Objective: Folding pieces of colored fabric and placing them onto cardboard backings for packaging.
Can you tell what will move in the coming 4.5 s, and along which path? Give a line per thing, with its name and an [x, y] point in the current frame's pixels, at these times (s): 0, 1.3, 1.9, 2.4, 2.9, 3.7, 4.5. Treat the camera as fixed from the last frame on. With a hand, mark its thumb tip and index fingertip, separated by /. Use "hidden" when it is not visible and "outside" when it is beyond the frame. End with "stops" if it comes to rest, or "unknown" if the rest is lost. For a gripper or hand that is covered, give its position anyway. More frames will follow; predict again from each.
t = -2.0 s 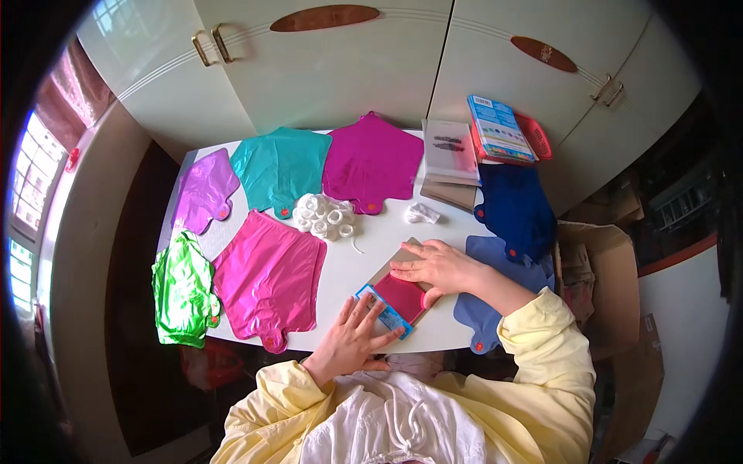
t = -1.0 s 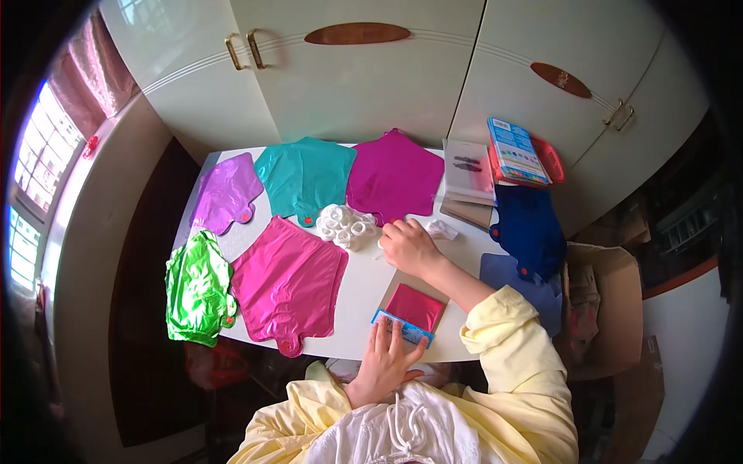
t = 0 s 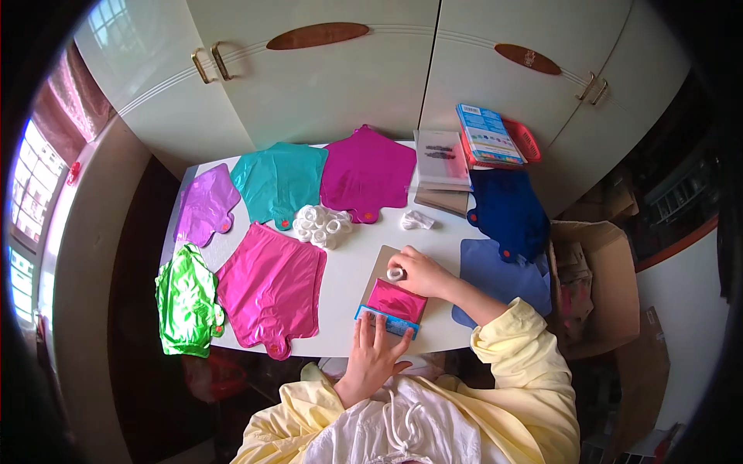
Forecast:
clear plastic bag with printed text: [441, 159] [441, 159] [441, 159] [441, 159] [440, 166] [440, 167] [432, 236]
right hand: [395, 280]/[393, 265] [382, 286]/[382, 273] [417, 222]/[416, 223] [433, 174]/[441, 154] [451, 201]/[447, 188] [450, 187]/[448, 185] [427, 265]/[433, 260]

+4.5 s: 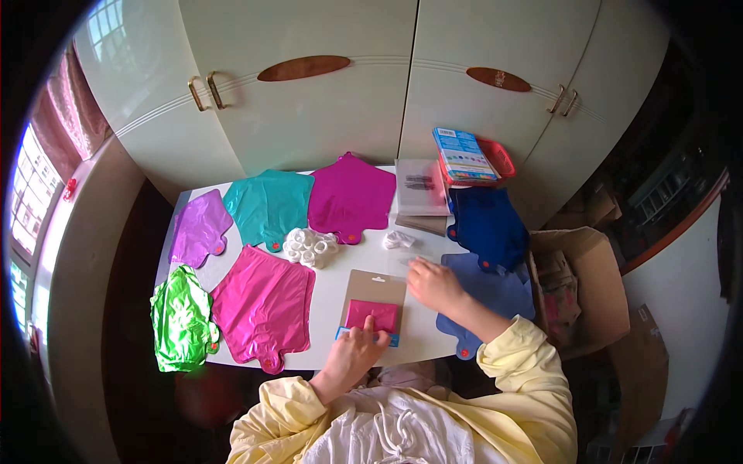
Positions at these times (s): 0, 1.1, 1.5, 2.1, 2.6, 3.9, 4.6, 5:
cardboard backing with blue flap: [373, 307] [363, 317] [378, 327] [374, 328] [375, 325] [382, 301] [381, 292] [385, 279]
folded pink foil balloon bundle: [371, 316] [360, 326] [377, 335] [372, 336] [374, 333] [370, 309] [380, 300] [386, 292]
clear plastic bag with printed text: [413, 253] [413, 267] [400, 266] [391, 270] [389, 272] [385, 281] [382, 278] [385, 265]
left hand: [370, 345]/[377, 333] [352, 354]/[361, 343] [369, 364]/[378, 355] [366, 365]/[373, 356] [366, 363]/[375, 352] [375, 341]/[386, 329] [375, 335]/[386, 316] [367, 331]/[368, 314]
right hand: [410, 281]/[415, 276] [412, 293]/[411, 291] [396, 296]/[394, 290] [386, 302]/[384, 297] [396, 305]/[393, 299] [375, 304]/[375, 300] [401, 323]/[391, 314] [407, 316]/[397, 308]

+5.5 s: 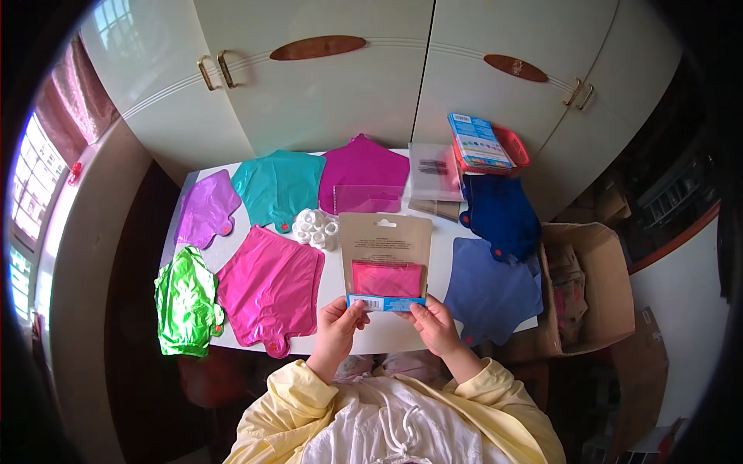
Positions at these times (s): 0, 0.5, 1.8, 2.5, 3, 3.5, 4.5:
cardboard backing with blue flap: [387, 261] [381, 257] [371, 255] [373, 254] [371, 259] [380, 304] [376, 296]
folded pink foil balloon bundle: [388, 280] [382, 274] [375, 271] [376, 270] [368, 278] [370, 316] [368, 309]
clear plastic bag with printed text: [384, 247] [380, 249] [370, 252] [373, 254] [371, 258] [383, 302] [378, 295]
left hand: [358, 302]/[365, 304] [351, 300]/[358, 306] [360, 302]/[355, 298] [361, 305]/[351, 302] [358, 303]/[356, 295] [348, 334]/[350, 330] [348, 326]/[345, 314]
right hand: [412, 306]/[400, 293] [410, 299]/[406, 302] [405, 297]/[403, 301] [404, 298]/[407, 298] [390, 311]/[393, 310] [431, 278]/[423, 275] [416, 279]/[413, 274]

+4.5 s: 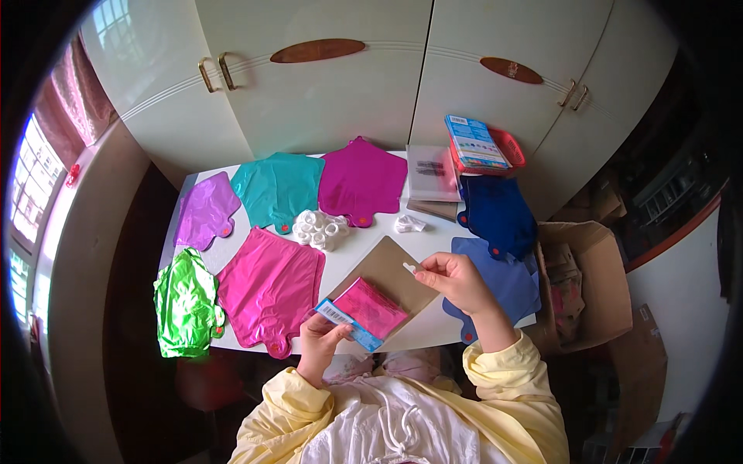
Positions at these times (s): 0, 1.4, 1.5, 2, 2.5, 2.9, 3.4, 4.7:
folded pink foil balloon bundle: [369, 307] [376, 292] stops
left hand: [349, 325]/[346, 313] [375, 328]/[377, 312] [374, 328]/[377, 313] [365, 323]/[372, 311] [365, 323]/[367, 317] [370, 325]/[368, 316] [372, 325]/[380, 308] [381, 344]/[380, 306]
right hand: [416, 277]/[413, 272] [404, 203]/[404, 204] [407, 199]/[406, 202] [404, 353]/[400, 345] [387, 381]/[388, 375] [395, 361]/[393, 350] [401, 334]/[398, 323] [390, 307]/[381, 285]

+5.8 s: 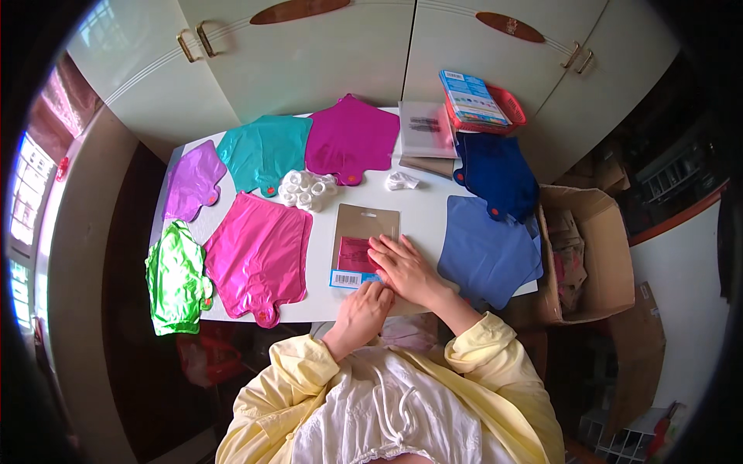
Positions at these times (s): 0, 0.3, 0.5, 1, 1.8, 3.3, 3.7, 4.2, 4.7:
cardboard backing with blue flap: [365, 246] [363, 250] [358, 262] [354, 264] [359, 267] [351, 253] [380, 247] [590, 251] hidden
folded pink foil balloon bundle: [360, 255] [359, 258] [357, 271] [357, 273] [360, 274] [356, 266] [385, 263] [593, 249] hidden
clear plastic bag with printed text: [365, 246] [363, 250] [358, 262] [354, 264] [359, 267] [351, 253] [380, 247] [590, 251] hidden
left hand: [389, 304]/[387, 300] [372, 314]/[375, 309] [309, 305]/[307, 306] [330, 325]/[345, 312] [337, 319]/[339, 307] [343, 298]/[328, 293] [358, 287]/[347, 280] [359, 275]/[371, 274] [319, 344]/[321, 338]
right hand: [380, 271]/[373, 251] [379, 274]/[371, 253] [380, 282]/[369, 263] [387, 292]/[382, 277] [401, 310]/[406, 302] [390, 289]/[391, 266] [413, 285]/[413, 287] [588, 274]/[584, 273] [491, 257]/[501, 237]

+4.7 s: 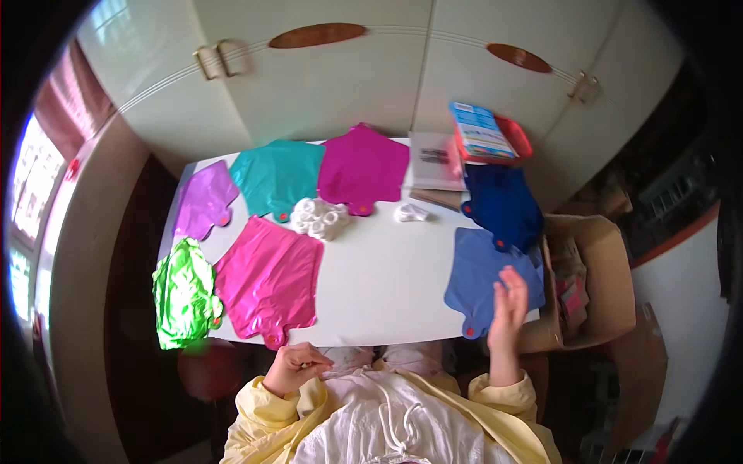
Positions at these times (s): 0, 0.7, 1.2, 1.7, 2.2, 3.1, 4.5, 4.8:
flat pink star foil balloon: [268, 280] [268, 280] [268, 277] [272, 274] [383, 182] [385, 288] [388, 276] [388, 276]
left hand: [328, 367]/[330, 362] [249, 356]/[248, 354] [230, 352]/[229, 354] [261, 321]/[247, 291] [266, 328]/[254, 290] [352, 309]/[359, 286] [437, 294]/[443, 267] [433, 301]/[438, 276]
right hand: [497, 288]/[507, 268] [260, 335]/[253, 323] [251, 315]/[261, 307] [260, 294]/[262, 285] [460, 212]/[450, 176] [404, 271]/[401, 261] [453, 310]/[459, 302] [467, 296]/[471, 295]

